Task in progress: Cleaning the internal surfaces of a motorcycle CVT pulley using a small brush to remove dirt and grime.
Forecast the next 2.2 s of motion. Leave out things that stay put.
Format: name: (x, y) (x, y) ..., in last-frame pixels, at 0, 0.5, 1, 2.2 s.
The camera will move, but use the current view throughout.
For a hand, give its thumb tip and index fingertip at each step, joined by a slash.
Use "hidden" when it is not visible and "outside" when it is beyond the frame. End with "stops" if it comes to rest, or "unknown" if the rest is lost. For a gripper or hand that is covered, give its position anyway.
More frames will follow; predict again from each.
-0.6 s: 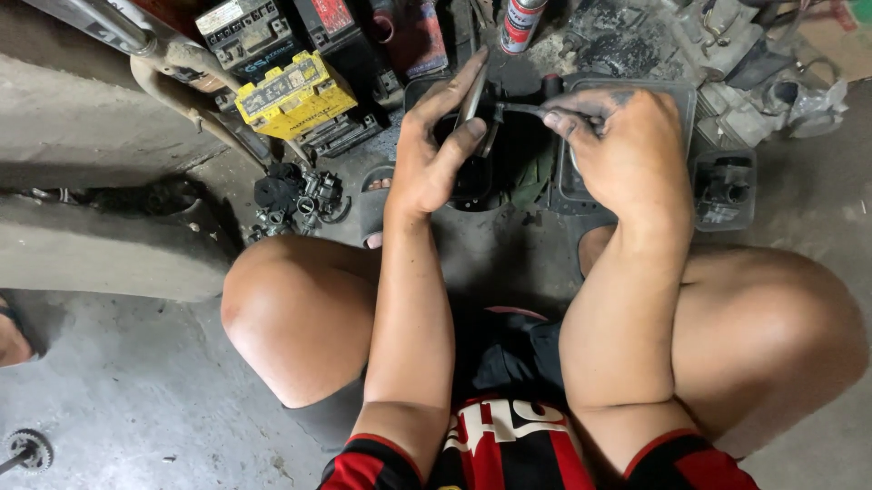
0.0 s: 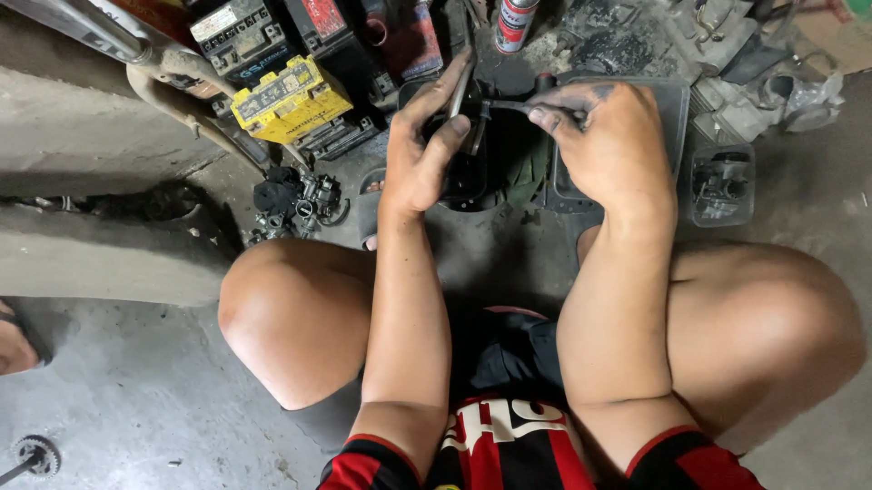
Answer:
metal CVT pulley: (462, 99) (454, 91) (452, 94) (445, 92)
small dark cleaning brush: (515, 106) (507, 101) (506, 101) (499, 125)
left hand: (460, 134)/(465, 62) (453, 125)/(454, 60) (452, 122)/(458, 67) (450, 107)/(445, 64)
right hand: (543, 119)/(540, 103) (533, 115)/(533, 99) (534, 117)/(529, 95) (520, 139)/(517, 119)

